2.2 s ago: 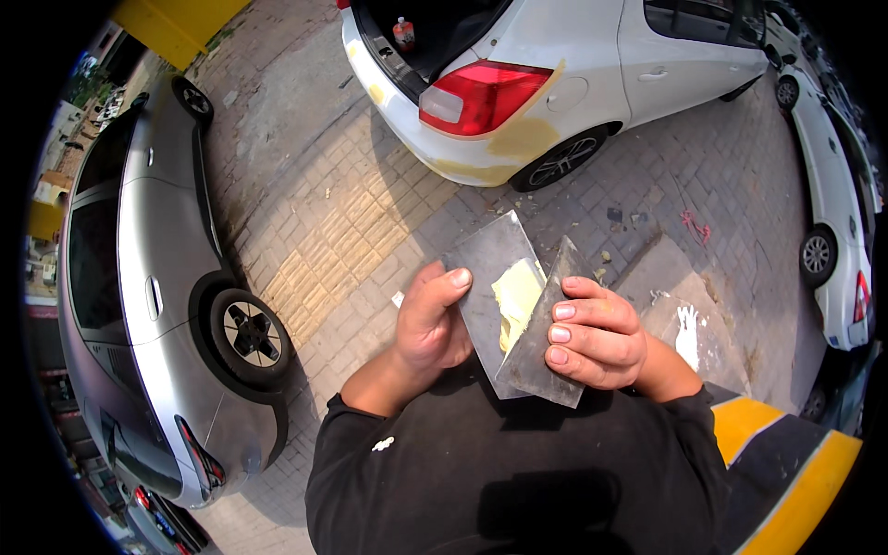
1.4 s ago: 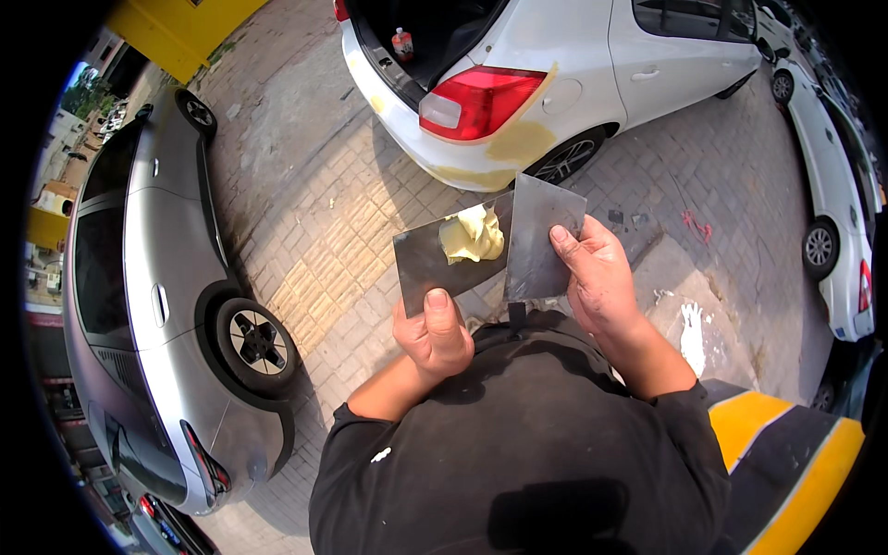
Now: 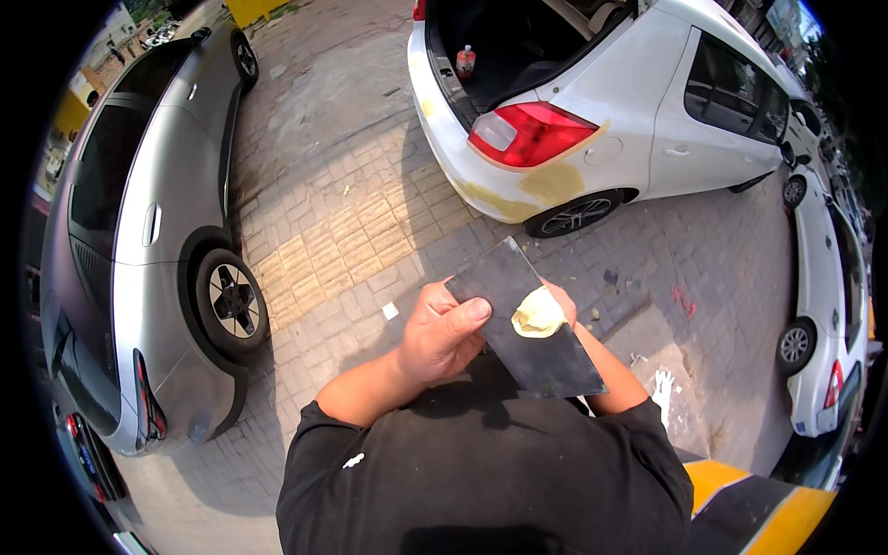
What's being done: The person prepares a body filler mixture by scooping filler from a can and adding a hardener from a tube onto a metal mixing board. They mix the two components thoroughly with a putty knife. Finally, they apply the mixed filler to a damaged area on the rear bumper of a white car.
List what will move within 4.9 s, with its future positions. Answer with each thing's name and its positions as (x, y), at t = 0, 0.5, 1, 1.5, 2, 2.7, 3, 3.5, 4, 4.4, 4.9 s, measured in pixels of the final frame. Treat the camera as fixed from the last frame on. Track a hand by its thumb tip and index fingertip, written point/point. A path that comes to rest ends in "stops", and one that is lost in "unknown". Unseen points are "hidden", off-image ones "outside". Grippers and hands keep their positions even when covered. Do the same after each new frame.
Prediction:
large metal mixing plate: (524, 319) (463, 252) (449, 245) (430, 242) (426, 241) (411, 235) (412, 228) (417, 232) (447, 286) (457, 298) (435, 266)
metal scraper blade: (577, 246) (519, 266) (475, 267) (453, 262) (449, 254) (444, 232) (440, 234) (458, 245) (496, 327) (515, 285) (504, 250)
left hand: (475, 301)/(511, 278) (437, 275)/(457, 267) (424, 270)/(444, 269) (412, 267)/(429, 273) (406, 271)/(432, 262) (407, 262)/(425, 244) (405, 257)/(419, 236) (397, 251)/(416, 232) (405, 272)/(451, 252) (389, 275)/(438, 249) (423, 298)/(435, 278)
right hand: (510, 299)/(497, 268) (537, 284)/(525, 261) (506, 289)/(488, 260) (487, 282)/(470, 255) (486, 273)/(468, 243) (480, 258)/(461, 229) (481, 250)/(460, 219) (487, 274)/(466, 244) (502, 342)/(493, 343) (524, 295)/(523, 280) (521, 238)/(508, 222)

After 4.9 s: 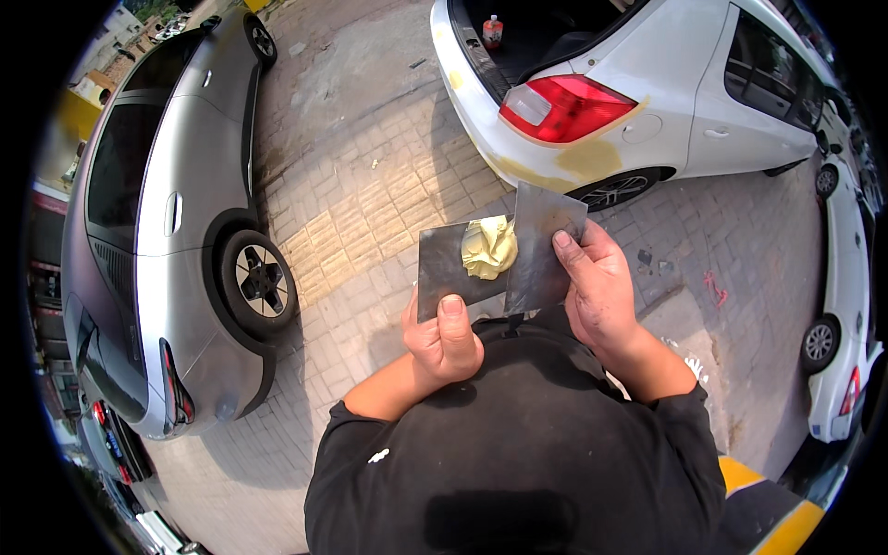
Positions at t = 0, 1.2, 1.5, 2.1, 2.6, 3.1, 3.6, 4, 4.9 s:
large metal mixing plate: (466, 266) (500, 275) (485, 277) (479, 278) (466, 277) (478, 270) (508, 273) (555, 322) (494, 241)
metal scraper blade: (542, 247) (594, 302) (581, 283) (543, 230) (517, 218) (523, 221) (541, 247) (566, 256) (501, 200)
left hand: (453, 302)/(466, 279) (452, 253)/(484, 224) (447, 255)/(475, 231) (434, 262)/(463, 240) (422, 267)/(449, 245) (431, 264)/(456, 245) (459, 261)/(487, 247) (530, 290)/(553, 296) (463, 223)/(486, 219)
right hand: (562, 234)/(547, 215) (529, 271)/(503, 241) (528, 281)/(513, 253) (505, 270)/(510, 214) (494, 264)/(487, 234) (498, 261)/(490, 226) (520, 261)/(511, 241) (571, 257)/(544, 257) (506, 196)/(476, 202)

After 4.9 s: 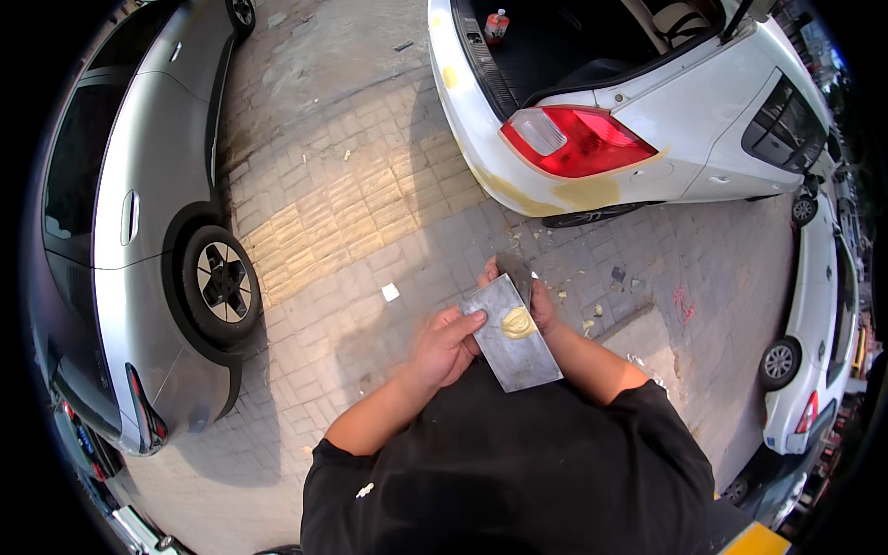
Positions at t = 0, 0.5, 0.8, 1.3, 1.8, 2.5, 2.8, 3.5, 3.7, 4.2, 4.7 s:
large metal mixing plate: (509, 333) (460, 160) (401, 69) (401, 27) (432, 51) (423, 77) (384, 29) outside outside outside outside
metal scraper blade: (515, 275) (467, 146) (391, 80) (417, 69) (445, 81) (458, 103) (419, 45) outside outside outside outside
left hand: (476, 311)/(499, 302) (427, 144)/(447, 143) (371, 62)/(387, 61) (389, 16)/(403, 21) (439, 28)/(455, 43) (428, 52)/(440, 68) (380, 15)/(394, 25) outside outside outside outside
right hand: (521, 271)/(485, 271) (455, 140)/(434, 143) (404, 85)/(398, 93) (412, 71)/(414, 78) (438, 84)/(443, 88) (444, 109)/(449, 104) (410, 52)/(413, 50) outside outside outside outside

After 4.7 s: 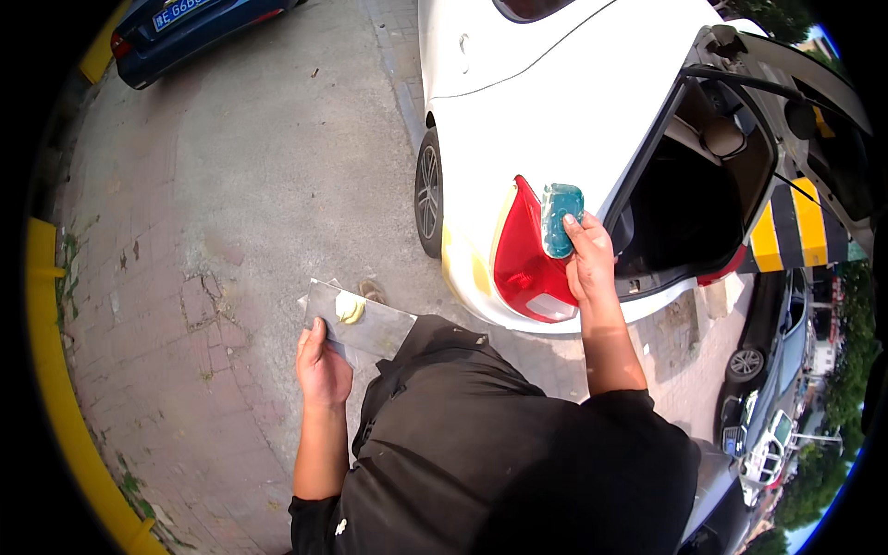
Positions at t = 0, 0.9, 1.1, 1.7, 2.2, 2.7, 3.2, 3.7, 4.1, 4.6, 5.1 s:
large metal mixing plate: (359, 319) (222, 81) (238, 50) outside outside outside outside outside outside outside outside
metal scraper blade: (305, 304) (229, 92) (226, 67) outside outside outside outside hidden hidden hidden hidden
teal plastic spreader: (561, 219) (327, 26) (331, 70) (354, 12) outside outside outside outside outside outside outside
left hand: (312, 322)/(324, 310) (201, 79)/(212, 74) (220, 49)/(230, 44) outside outside outside outside outside outside outside outside
right hand: (567, 214)/(562, 208) outside/(331, 23) (319, 68)/(337, 81) (345, 112)/(356, 127) outside outside outside outside outside outside outside

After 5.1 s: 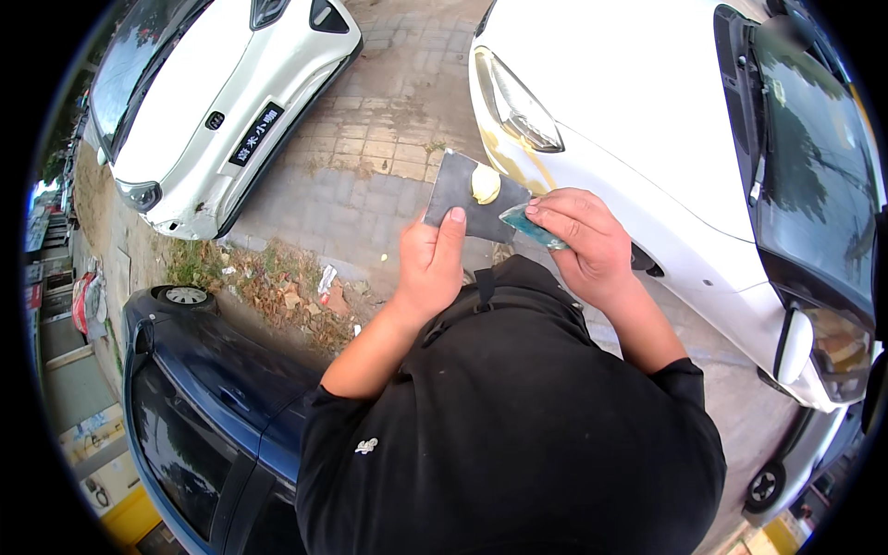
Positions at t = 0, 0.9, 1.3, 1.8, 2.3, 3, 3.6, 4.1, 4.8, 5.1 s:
large metal mixing plate: (475, 198) (502, 95) (478, 21) (550, 138) (608, 201) (612, 226) stops
teal plastic spreader: (529, 226) (512, 129) (477, 152) (482, 247) (488, 220) (522, 189) (511, 187) (533, 195) stops
left hand: (456, 214)/(462, 246) (498, 105)/(492, 120) (462, 15)/(473, 29) (560, 110)/(571, 126) (633, 195)/(630, 209) (638, 229)/(625, 243) stops
right hand: (546, 234)/(538, 210) (522, 148)/(520, 117) (473, 152)/(480, 146) (491, 248)/(496, 245) (496, 225)/(496, 223) (523, 187)/(525, 192) (517, 191)/(516, 189) (534, 192)/(532, 189) (529, 193)/(525, 190) (538, 200)/(535, 196)

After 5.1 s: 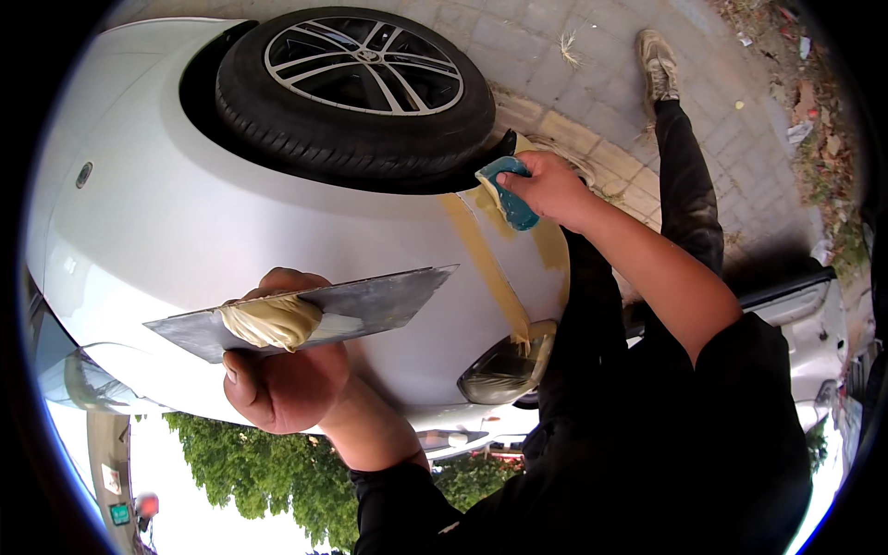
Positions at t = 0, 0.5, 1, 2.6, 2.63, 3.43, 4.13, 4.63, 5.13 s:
large metal mixing plate: (301, 314) (305, 317) (311, 318) (311, 321) (312, 321) (320, 263) (327, 247) (256, 253) (277, 240)
teal plastic spreader: (508, 191) (531, 155) (487, 175) (527, 137) (525, 139) (569, 127) (408, 249) (481, 216) (534, 144)
left hand: (230, 378)/(221, 304) (234, 381)/(226, 312) (239, 383)/(226, 312) (236, 378)/(236, 312) (235, 379)/(235, 314) (254, 340)/(245, 259) (298, 286)/(318, 256) (221, 349)/(207, 278) (224, 336)/(217, 266)
right hand: (503, 174)/(507, 180) (518, 157)/(516, 144) (467, 166)/(468, 166) (523, 143)/(528, 143) (522, 146)/(528, 146) (567, 121)/(561, 109) (438, 261)/(405, 225) (506, 220)/(483, 202) (532, 148)/(532, 146)

